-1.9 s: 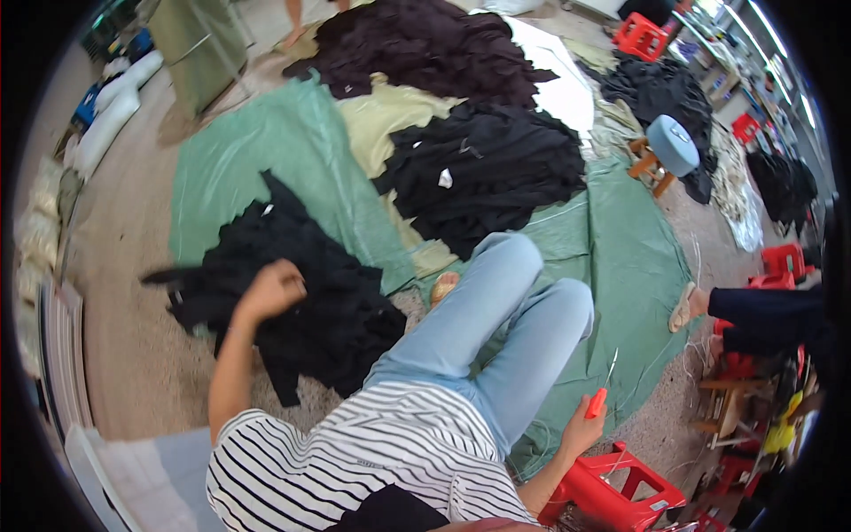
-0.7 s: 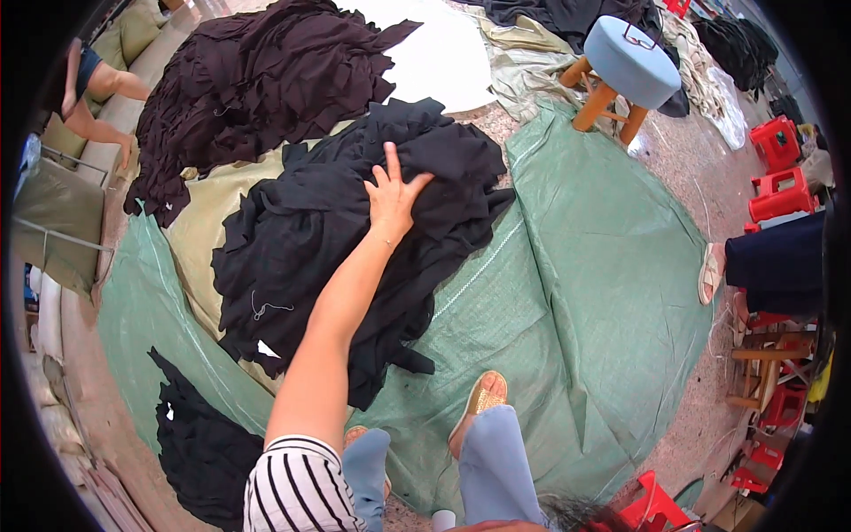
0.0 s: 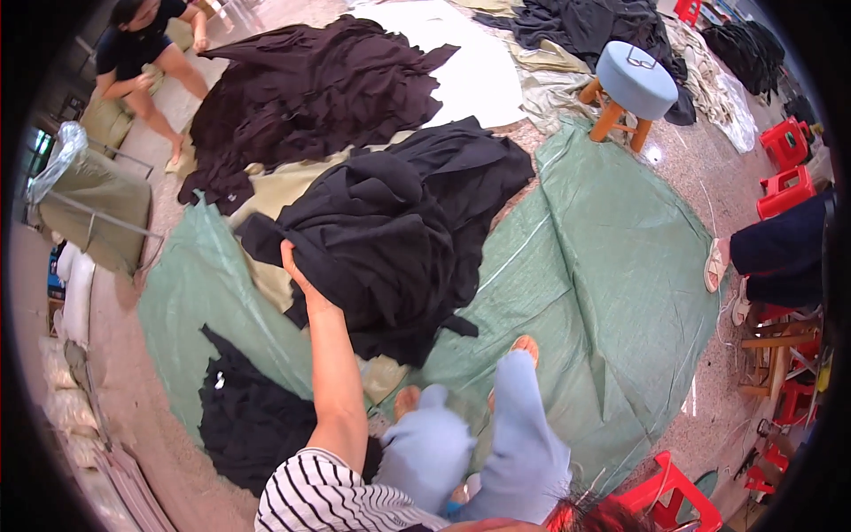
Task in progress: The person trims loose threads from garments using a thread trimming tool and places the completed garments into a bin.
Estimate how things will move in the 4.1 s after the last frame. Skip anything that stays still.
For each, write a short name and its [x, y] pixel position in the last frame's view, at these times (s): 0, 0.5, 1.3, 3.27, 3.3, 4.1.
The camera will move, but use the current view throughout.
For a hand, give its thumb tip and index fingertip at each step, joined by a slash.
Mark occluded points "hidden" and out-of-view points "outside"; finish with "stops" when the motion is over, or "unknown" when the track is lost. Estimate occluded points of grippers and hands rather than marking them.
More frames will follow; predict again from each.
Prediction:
orange-handled thread trimming tool: hidden [550, 523] [584, 518] hidden hidden outside
bundle of black garments: [368, 246] [165, 401] [467, 492] [421, 433] stops
black buttoned garment: hidden hidden hidden outside outside [440, 508]
left hand: [286, 235]/[307, 204] [145, 485]/[134, 435] [429, 521]/[418, 509] outside outside [483, 491]/[499, 486]

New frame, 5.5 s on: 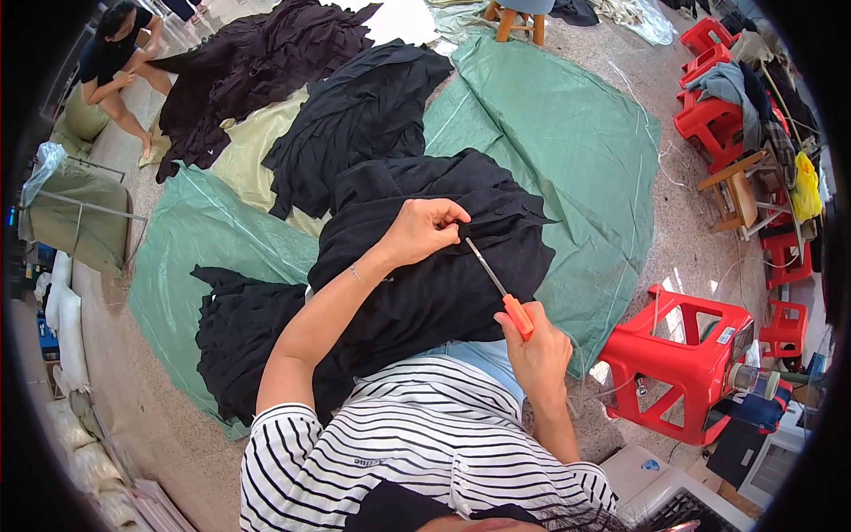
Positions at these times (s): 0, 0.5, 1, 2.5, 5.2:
orange-handled thread trimming tool: [513, 309] [543, 308] [558, 302] [542, 315] [576, 293]
left hand: [455, 229]/[462, 222] [484, 228]/[471, 224] [494, 224]/[500, 221] [494, 225]/[478, 218] [441, 336]/[438, 327]
right hand: [498, 316]/[520, 314] [527, 313]/[546, 316] [545, 307]/[564, 311] [529, 321]/[550, 323] [563, 289]/[571, 282]

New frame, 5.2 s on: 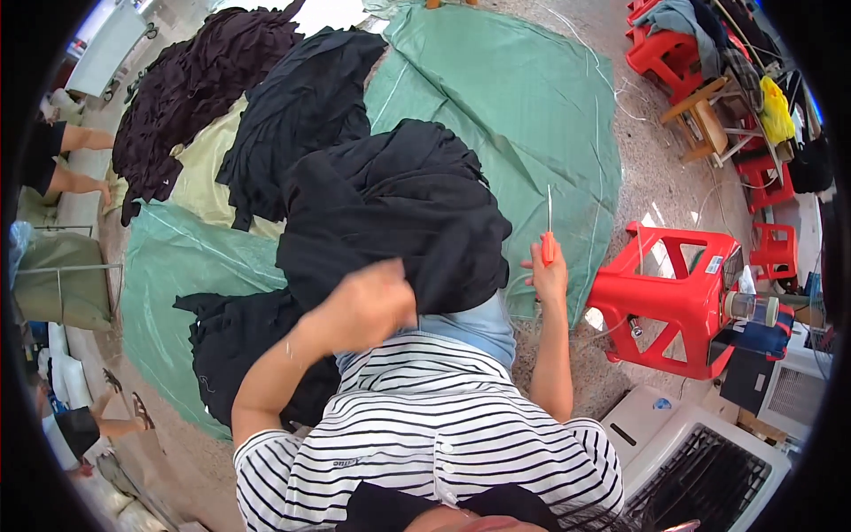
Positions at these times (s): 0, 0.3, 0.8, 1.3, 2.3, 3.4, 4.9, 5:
orange-handled thread trimming tool: [548, 245] [539, 230] [752, 343] [692, 122] [520, 259] [501, 219] [536, 287] [549, 290]
black buttoned garment: [396, 226] [395, 252] [493, 320] [334, 167] [381, 234] [382, 230] [391, 237] [392, 237]
left hand: [410, 316]/[404, 308] [394, 351]/[384, 302] [392, 309]/[385, 272] [152, 204]/[117, 179] [426, 197]/[430, 189] [428, 160]/[427, 154] [474, 226]/[468, 212] [477, 229]/[475, 212]
right hand: [533, 243]/[541, 234] [528, 224]/[523, 220] [733, 287]/[746, 281] [658, 96]/[688, 89] [504, 274]/[522, 250] [490, 229]/[515, 231] [526, 292]/[543, 295] [536, 294]/[552, 299]

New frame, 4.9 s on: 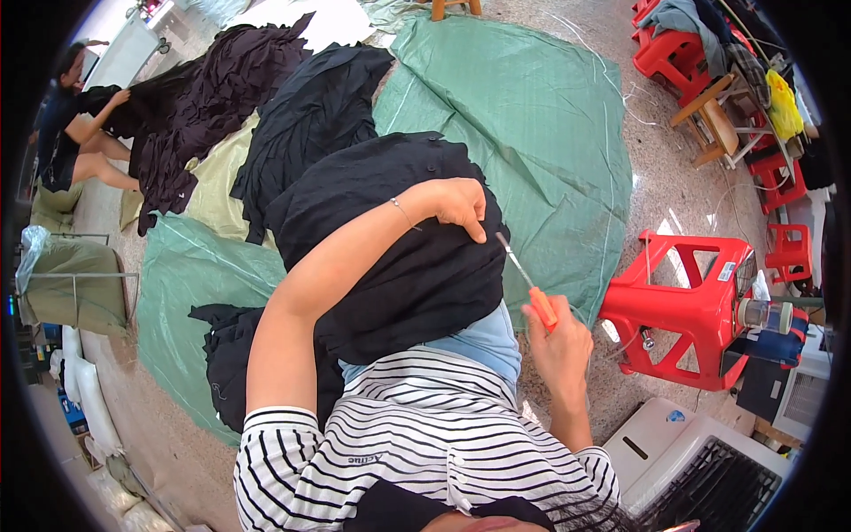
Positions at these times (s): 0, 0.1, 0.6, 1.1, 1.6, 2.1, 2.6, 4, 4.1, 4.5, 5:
orange-handled thread trimming tool: [539, 301] [552, 303] [569, 295] [583, 288] [587, 284] [600, 256] [573, 195] [515, 190] [539, 178] [622, 76] [557, 194]
black buttoned garment: [392, 253] [393, 252] [396, 244] [395, 235] [387, 242] [211, 316] [125, 450] hidden hidden hidden hidden
black buttoned garment: hidden hidden hidden hidden hidden hidden hidden [420, 261] [418, 266] [335, 198] [363, 234]
left hand: [477, 240]/[472, 226] [481, 242]/[480, 225] [490, 210]/[490, 205] [430, 124]/[417, 120] [483, 234]/[487, 194] [93, 362]/[88, 338] unknown
right hand: [528, 306]/[546, 308] [538, 308]/[556, 312] [556, 297]/[570, 299] [571, 288]/[581, 292] [576, 283]/[586, 284] [583, 254]/[593, 244] [554, 199]/[571, 184] [497, 205]/[504, 187] [516, 196]/[526, 170] [581, 91]/[601, 52] [541, 213]/[557, 169]

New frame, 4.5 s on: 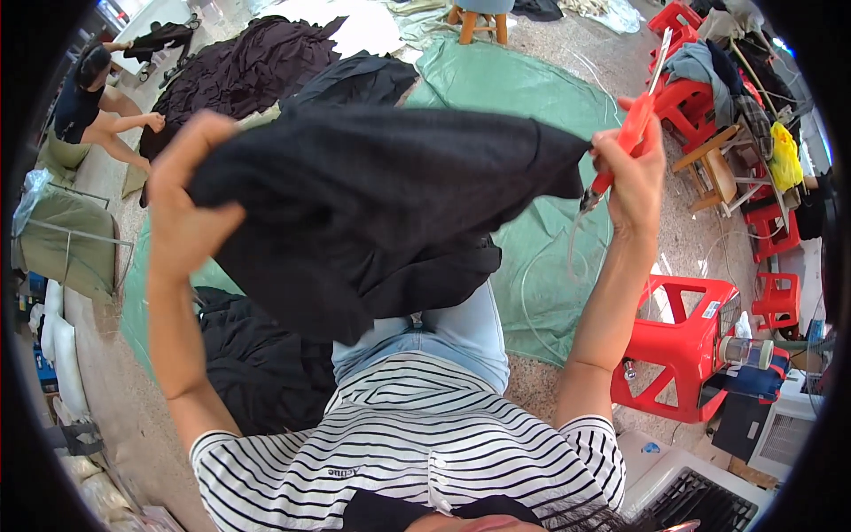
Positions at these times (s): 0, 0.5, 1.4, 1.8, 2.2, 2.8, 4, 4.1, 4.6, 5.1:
orange-handled thread trimming tool: [634, 125] [562, 224] [503, 281] [510, 263] [500, 248] [523, 259] [514, 292] [535, 280] [557, 280] [576, 296]
black buttoned garment: [379, 193] [382, 236] [390, 243] [394, 242] [394, 246] [396, 246] [406, 252] [405, 249] [406, 249] [412, 249]
left hand: [232, 204]/[237, 147] [306, 313]/[321, 284] [430, 224]/[429, 219] [432, 202]/[429, 193] [432, 193]/[427, 187] [430, 196]/[429, 182] [464, 207]/[454, 206] [474, 217]/[468, 206] [483, 192]/[479, 196] [495, 167]/[496, 159]
right hand: [598, 134]/[619, 102] [545, 240]/[564, 202] [492, 288]/[516, 286] [496, 269]/[521, 271] [486, 252]/[518, 255] [507, 260]/[530, 265] [504, 292]/[525, 296] [521, 283]/[541, 290] [548, 279]/[560, 284] [567, 292]/[576, 298]

